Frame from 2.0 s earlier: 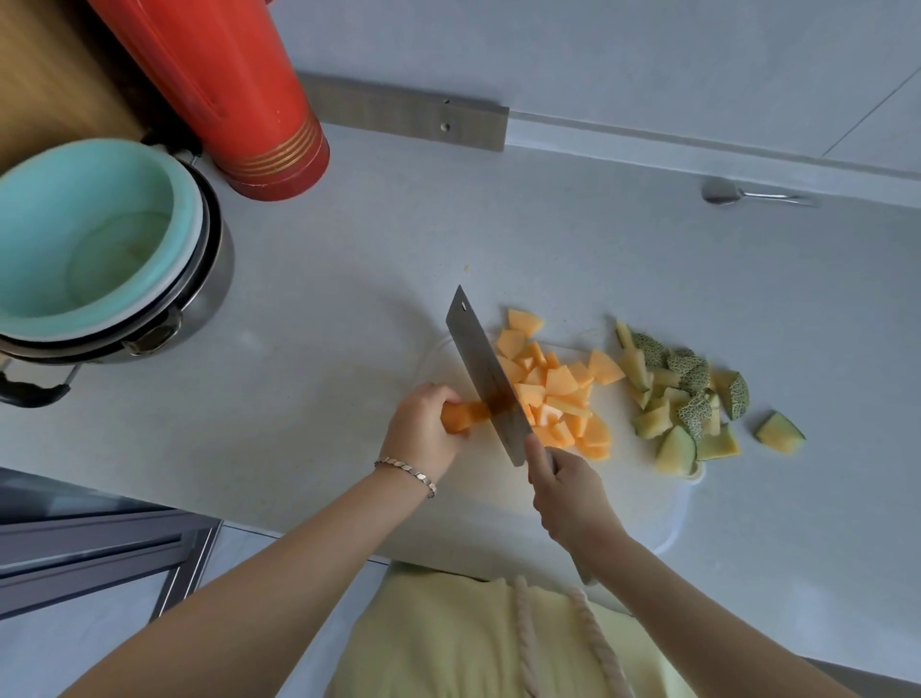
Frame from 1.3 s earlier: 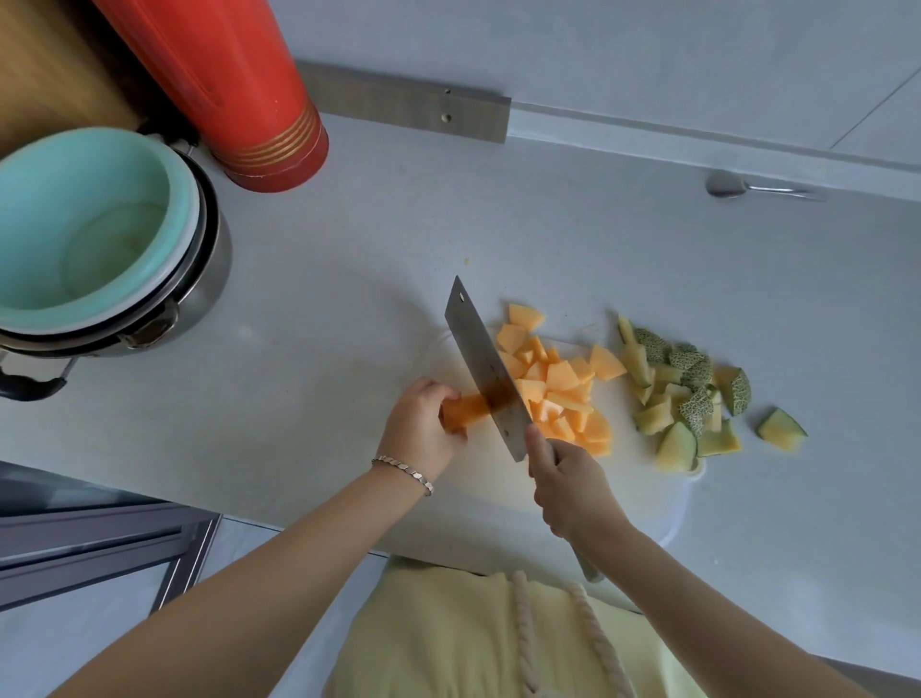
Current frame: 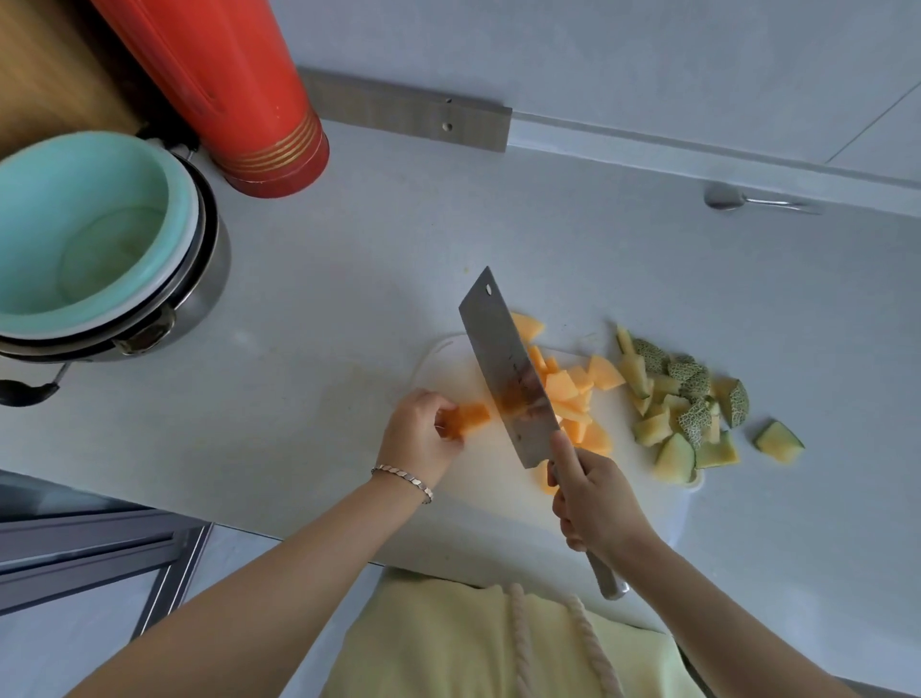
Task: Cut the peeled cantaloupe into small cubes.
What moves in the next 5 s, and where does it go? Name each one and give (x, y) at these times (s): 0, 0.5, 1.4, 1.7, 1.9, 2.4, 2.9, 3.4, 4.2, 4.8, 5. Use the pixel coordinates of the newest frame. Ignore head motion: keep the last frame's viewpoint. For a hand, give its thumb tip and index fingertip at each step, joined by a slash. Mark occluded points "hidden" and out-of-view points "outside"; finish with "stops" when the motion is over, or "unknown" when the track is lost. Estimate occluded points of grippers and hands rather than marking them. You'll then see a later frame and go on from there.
steel cleaver: (520, 391) (487, 394) (486, 389) (513, 386) (515, 399) (489, 392) (497, 398) (483, 394) (492, 392) (481, 393) (507, 376)
right hand: (550, 428)/(557, 484) (515, 428)/(529, 480) (511, 423)/(528, 472) (540, 418)/(542, 473) (546, 437)/(554, 493) (513, 427)/(520, 477) (527, 439)/(540, 490) (513, 440)/(538, 498) (520, 435)/(532, 486) (503, 433)/(512, 483) (530, 409)/(527, 462)

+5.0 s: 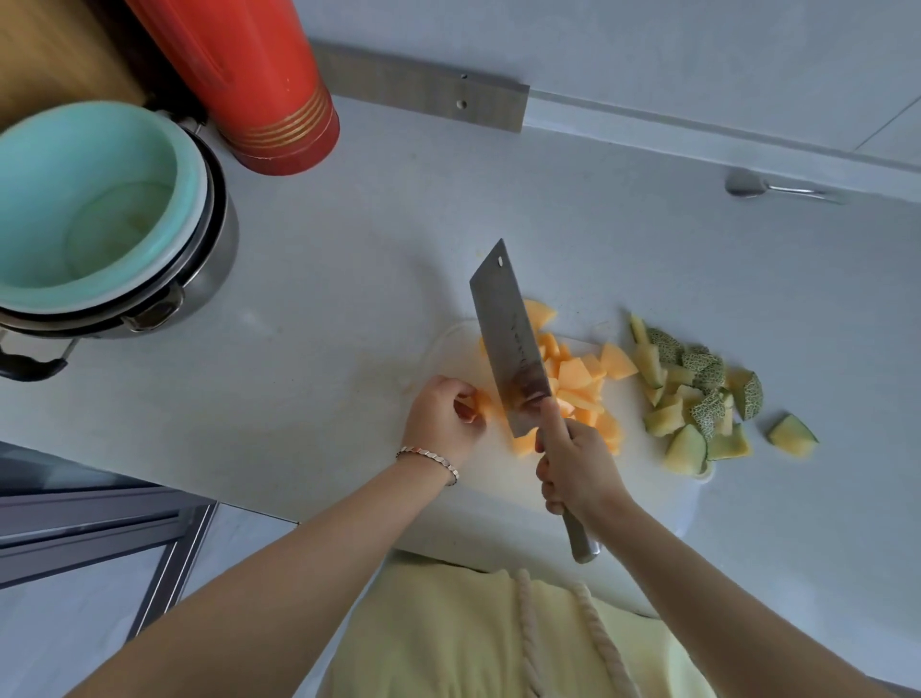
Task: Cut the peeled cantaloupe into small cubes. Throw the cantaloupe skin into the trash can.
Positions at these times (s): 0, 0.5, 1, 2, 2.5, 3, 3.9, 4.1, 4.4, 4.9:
steel cleaver: (520, 363) (504, 382) (499, 371) (475, 393) (557, 471) (691, 412) (715, 355) (746, 346) (740, 366) (623, 402)
pile of orange cantaloupe cubes: (571, 386) (571, 386) (571, 386) (572, 379) (560, 383) (540, 404) (568, 396) (567, 418) (568, 417) (568, 394)
left hand: (476, 410)/(475, 400) (471, 415)/(479, 402) (478, 408)/(479, 401) (620, 468)/(627, 383) (551, 394)/(565, 353) (524, 300)/(529, 274) (571, 334)/(565, 328) (634, 370)/(644, 344) (599, 380)/(599, 363) (474, 351)/(469, 355)
right hand: (542, 396)/(538, 449) (531, 422)/(541, 475) (521, 411)/(521, 461) (604, 477)/(625, 458) (618, 483)/(663, 484) (744, 467)/(807, 491) (738, 422)/(781, 480) (790, 400)/(754, 464) (773, 426)/(749, 487) (642, 458)/(654, 512)

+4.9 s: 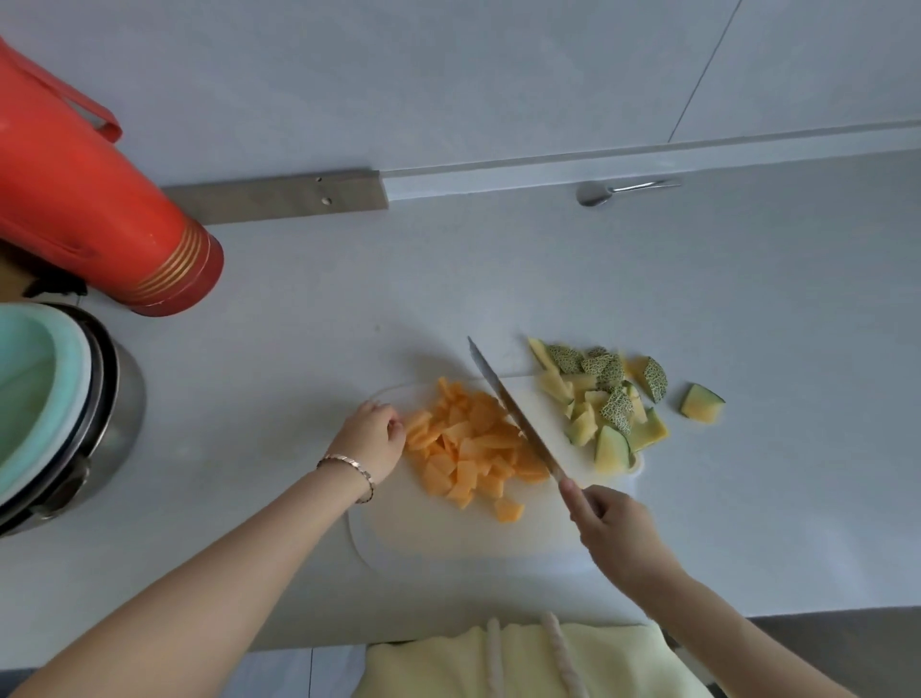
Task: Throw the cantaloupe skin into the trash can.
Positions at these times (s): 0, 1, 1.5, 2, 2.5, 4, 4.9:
steel cleaver: (530, 429) (641, 436) (816, 446) (691, 414) (691, 421) outside outside
large bunch of cantaloupe rinds: (602, 397) (602, 397) (602, 397) (616, 398) (639, 398) outside hidden
left hand: (392, 421)/(393, 425) (475, 378)/(479, 364) (582, 420)/(575, 349) (574, 423)/(568, 359) (623, 419)/(603, 377) outside outside
right hand: (559, 477)/(587, 525) (655, 520)/(690, 564) (834, 492)/(808, 519) (710, 440)/(719, 481) (701, 446)/(712, 484) outside outside

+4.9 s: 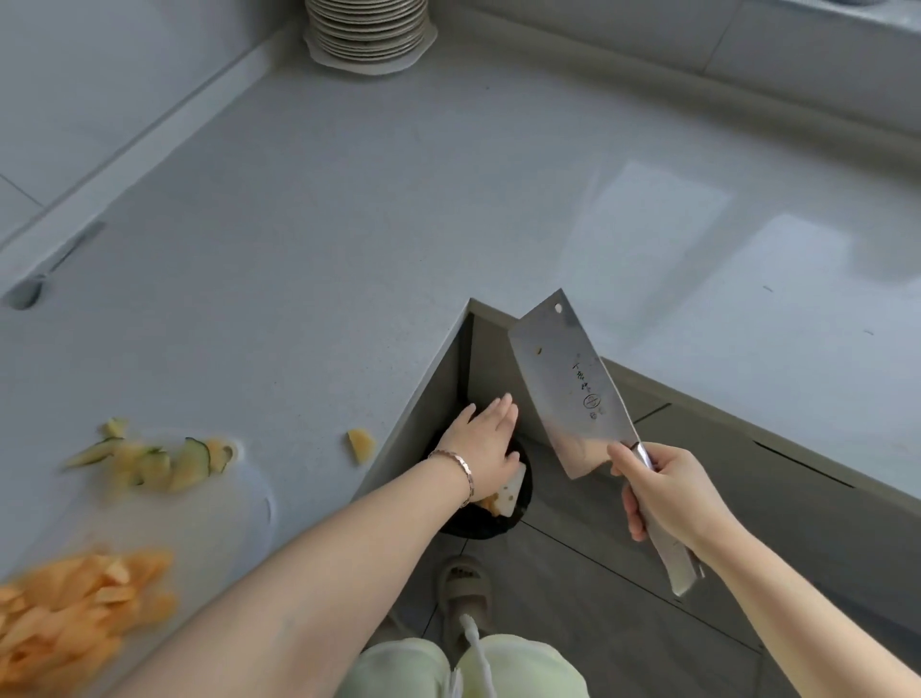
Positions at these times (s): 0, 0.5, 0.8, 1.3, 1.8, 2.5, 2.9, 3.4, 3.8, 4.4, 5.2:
steel cleaver: (583, 406) (550, 391) (555, 387) (553, 376) (543, 378) (402, 430) (343, 432) (250, 442) (214, 455) (177, 469) (198, 457)
small bunch of cantaloupe rinds: (155, 459) (155, 459) (155, 459) (155, 459) (155, 459) (155, 459) (155, 459) (169, 460) (178, 462) (160, 472) (207, 456)
single cantaloupe rind piece: (360, 445) (360, 445) (360, 445) (360, 445) (360, 445) (356, 441) (323, 420) (232, 435) (198, 448) (170, 456) (224, 448)
left hand: (515, 441)/(514, 391) (483, 414)/(495, 346) (469, 387)/(485, 353) (474, 397)/(482, 360) (462, 399)/(468, 378) (342, 453)/(339, 439) (263, 432)/(267, 405) (83, 493)/(83, 400) (115, 485)/(117, 442) (127, 477)/(125, 453) (99, 460)/(115, 445)
right hand: (608, 446)/(613, 481) (579, 430)/(591, 471) (588, 425)/(605, 463) (587, 417)/(611, 458) (575, 418)/(598, 459) (433, 463)/(448, 497) (371, 458)/(382, 492) (274, 473)/(283, 503) (237, 492)/(245, 518) (196, 504)/(207, 531) (219, 488)/(225, 517)

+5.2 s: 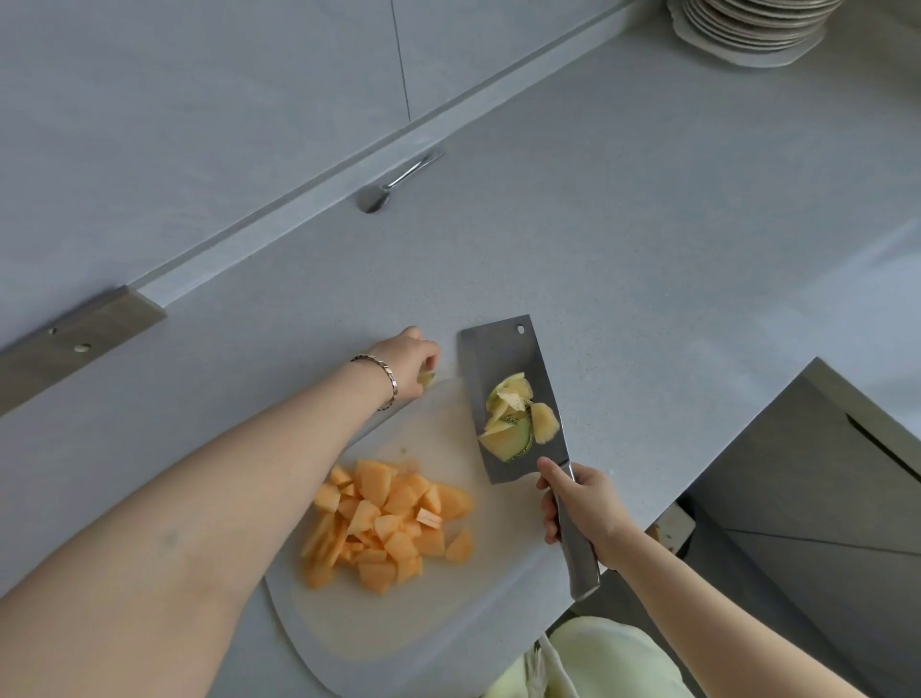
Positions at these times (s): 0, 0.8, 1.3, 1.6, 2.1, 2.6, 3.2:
steel cleaver: (521, 422) (563, 432) (907, 494) outside outside (802, 418) (488, 410)
small bunch of cantaloupe rinds: (508, 417) (545, 425) (879, 461) outside hidden hidden hidden
single cantaloupe rind piece: (544, 422) (590, 432) outside outside hidden hidden hidden
left hand: (417, 382)/(427, 371) (527, 391)/(529, 382) outside outside (912, 547)/outside (651, 407)/(644, 392) (290, 513)/(298, 497)
right hand: (537, 461)/(537, 492) (580, 474)/(583, 506) outside outside outside (838, 500)/(845, 495) (518, 458)/(529, 449)

